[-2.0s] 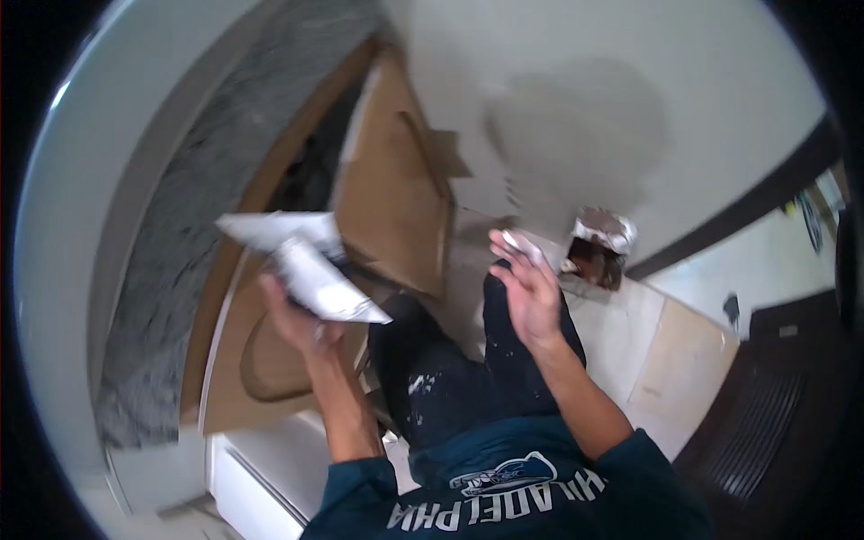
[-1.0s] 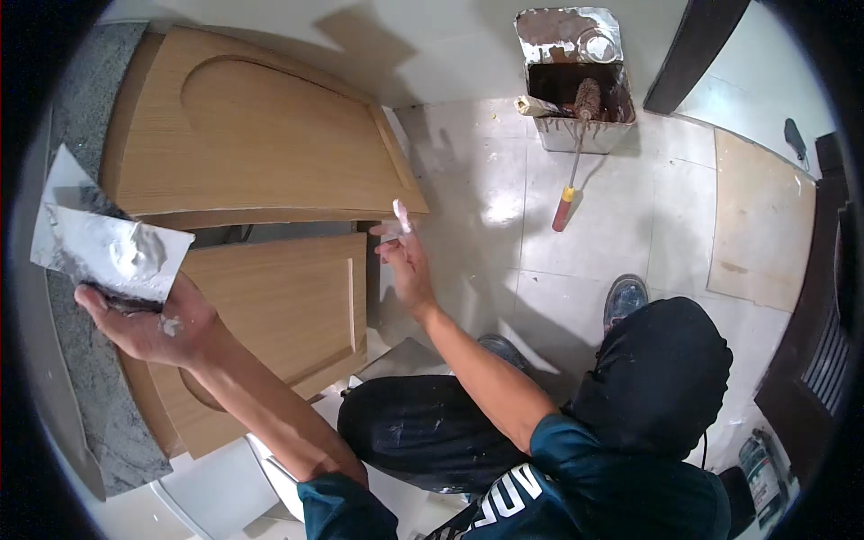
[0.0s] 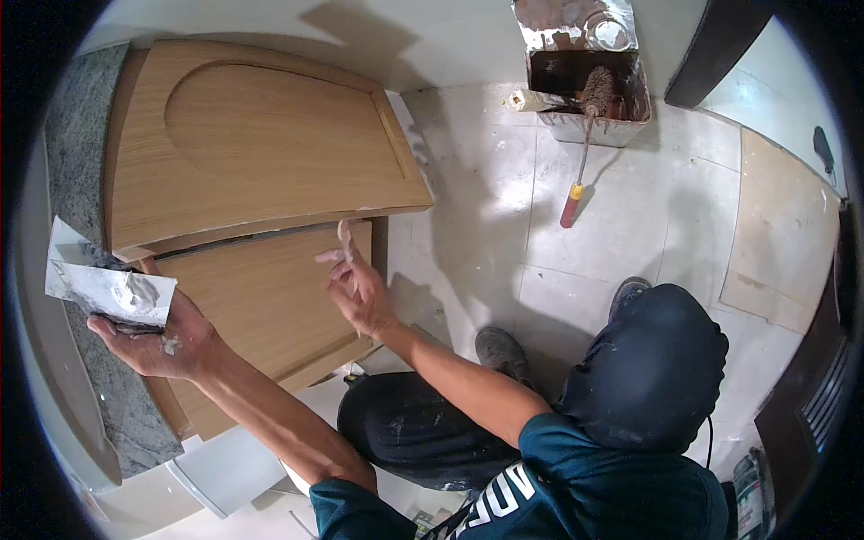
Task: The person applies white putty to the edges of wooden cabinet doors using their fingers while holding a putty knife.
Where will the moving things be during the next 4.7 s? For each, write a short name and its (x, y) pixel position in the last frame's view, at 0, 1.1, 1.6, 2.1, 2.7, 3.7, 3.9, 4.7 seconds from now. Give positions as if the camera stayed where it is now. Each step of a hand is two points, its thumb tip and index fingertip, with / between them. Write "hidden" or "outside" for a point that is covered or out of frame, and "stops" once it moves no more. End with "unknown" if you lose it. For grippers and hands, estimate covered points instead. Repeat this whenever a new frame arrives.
wooden cabinet door with arched panel: (267, 143) (272, 133) (270, 132) (271, 132) (273, 128) (274, 130) (273, 132) (284, 137)
right hand: (335, 282)/(351, 221) (306, 269)/(342, 200) (276, 305)/(299, 224) (267, 312)/(291, 227) (338, 265)/(377, 204) (285, 286)/(339, 191) (339, 269)/(392, 201) (374, 249)/(432, 207)

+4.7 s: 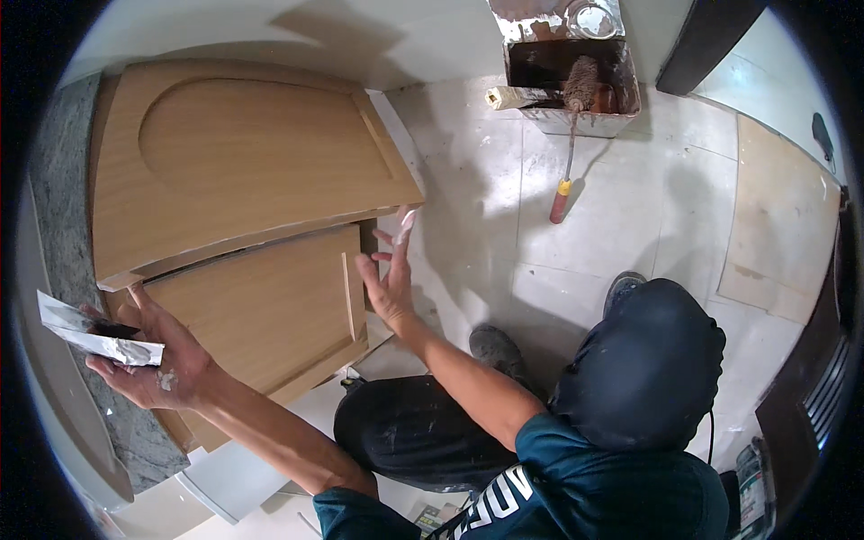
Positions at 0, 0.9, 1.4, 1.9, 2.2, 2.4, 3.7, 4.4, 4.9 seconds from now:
right hand: (357, 259)/(414, 212) (391, 232)/(424, 202) (342, 264)/(390, 219) (325, 282)/(366, 226) (335, 255)/(380, 205) (335, 280)/(374, 226) (406, 230)/(450, 209) (390, 218)/(440, 195) (388, 229)/(435, 201)

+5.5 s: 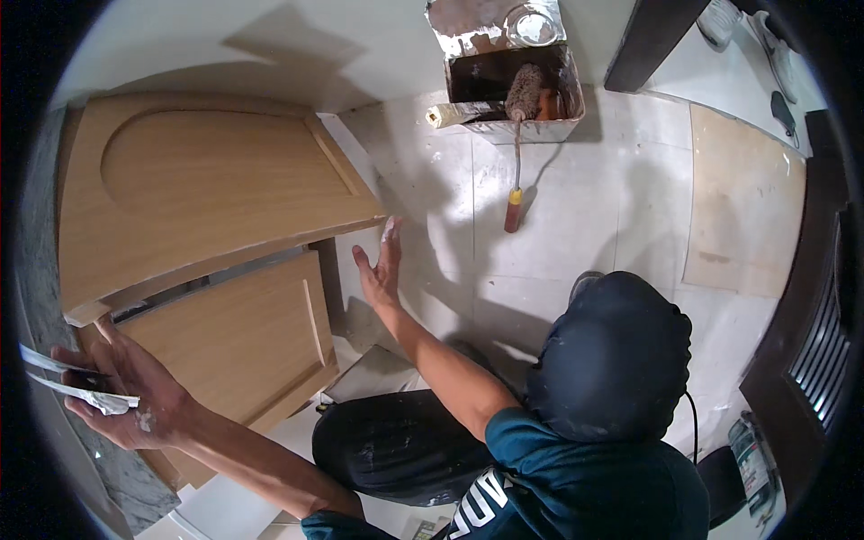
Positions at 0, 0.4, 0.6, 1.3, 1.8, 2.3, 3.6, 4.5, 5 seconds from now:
pair of metal putty knives with white putty: (81, 385) (81, 384) (81, 382) (80, 383) (77, 378) (81, 383) (81, 380) (102, 347) (105, 330)
wooden cabinet door with arched panel: (216, 186) (218, 185) (216, 185) (218, 186) (220, 183) (219, 185) (221, 187) (165, 224) (165, 224)
left hand: (70, 396)/(59, 359) (71, 391)/(60, 359) (74, 403)/(55, 352) (69, 388)/(59, 352) (78, 408)/(56, 352) (68, 389)/(57, 359) (82, 420)/(56, 359) (97, 392)/(90, 359) (97, 377)/(91, 346)
right hand: (357, 247)/(394, 219) (366, 251)/(395, 223) (370, 241)/(396, 212) (380, 236)/(399, 208) (373, 241)/(399, 211) (354, 245)/(385, 210) (363, 243)/(397, 212) (411, 232)/(413, 213) (351, 226)/(347, 184)

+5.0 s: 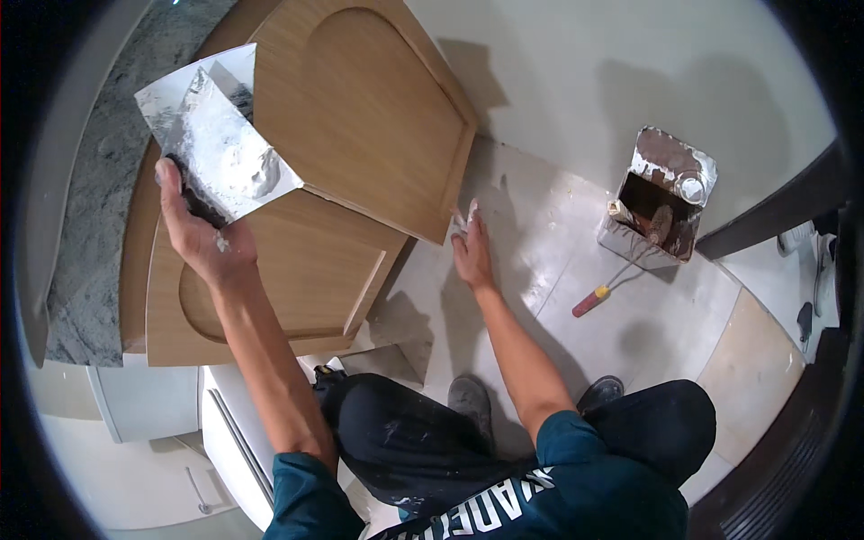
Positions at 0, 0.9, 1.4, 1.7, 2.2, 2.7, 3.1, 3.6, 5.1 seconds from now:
pair of metal putty knives with white putty: (216, 142) (199, 155) (201, 152) (202, 150) (196, 151) (194, 152) (195, 154) (205, 148) (176, 221)
wooden cabinet door with arched panel: (365, 115) (365, 115) (365, 115) (372, 111) (365, 109) (366, 109) (366, 109) (366, 109) (347, 92)
left hand: (162, 176)/(181, 142) (154, 188)/(164, 154) (151, 186)/(168, 153) (153, 185)/(169, 154) (150, 191)/(166, 159) (148, 188)/(165, 152) (152, 187)/(165, 155) (155, 180)/(174, 147) (153, 214)/(154, 197)
right hand: (458, 236)/(478, 202) (448, 244)/(460, 212) (453, 240)/(470, 209) (453, 240)/(471, 211) (445, 236)/(462, 210) (448, 241)/(469, 216) (446, 239)/(464, 216) (454, 230)/(469, 204) (440, 214)/(449, 170)

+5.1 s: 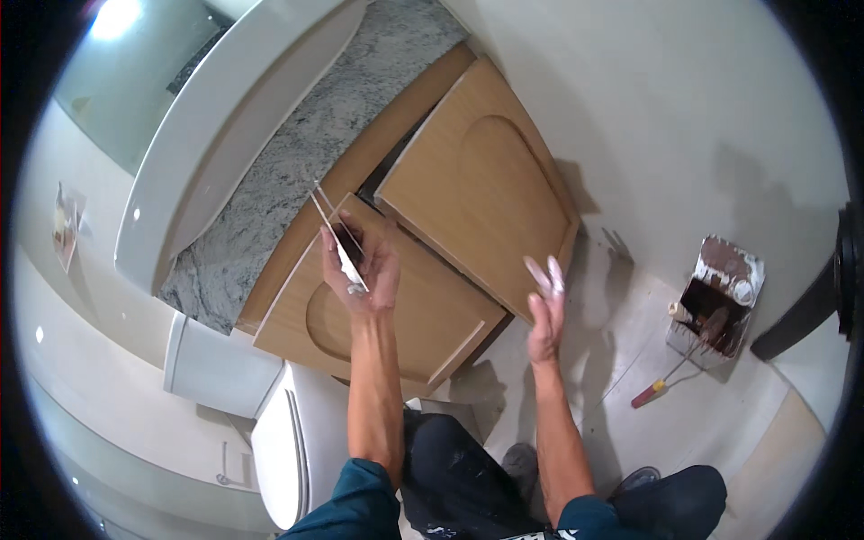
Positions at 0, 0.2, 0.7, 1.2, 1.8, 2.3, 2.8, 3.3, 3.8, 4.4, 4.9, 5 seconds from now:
pair of metal putty knives with white putty: (344, 246) (348, 242) (358, 233) (360, 228) (366, 227) (365, 222) stops
wooden cabinet door with arched panel: (486, 186) (478, 193) (487, 203) (484, 206) (489, 208) (487, 203) (487, 209) (486, 209) (482, 204) stops
left hand: (325, 234)/(331, 223) (336, 234)/(338, 219) (341, 229)/(349, 219) (339, 230)/(350, 212) (345, 224)/(352, 219) (344, 223)/(355, 210) (343, 224)/(352, 208) stops
right hand: (541, 295)/(553, 262) (469, 210)/(470, 148) (438, 181)/(420, 122) (438, 189)/(409, 134) (435, 191)/(398, 143) (443, 162)/(420, 144) (420, 184)/(396, 168) (415, 211)/(388, 191) (419, 191)/(409, 153) (414, 201)/(409, 167) (454, 145)/(435, 121) (466, 132)/(445, 114)

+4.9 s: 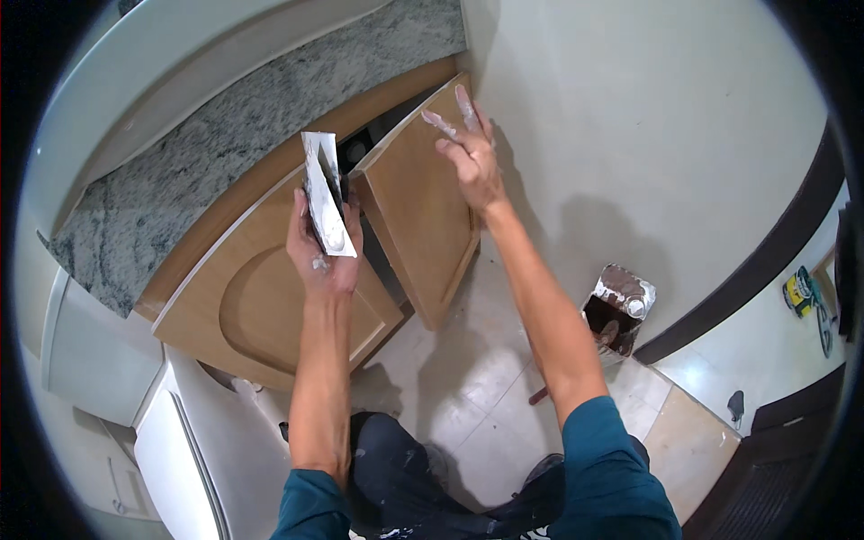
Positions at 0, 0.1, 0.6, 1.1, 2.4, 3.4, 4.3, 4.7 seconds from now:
right hand: (444, 147)/(428, 119) (452, 138)/(434, 115) (435, 137)/(413, 113) (429, 145)/(405, 118) (417, 139)/(420, 105) (455, 133)/(445, 103) (447, 138)/(414, 114) (443, 144)/(438, 102)

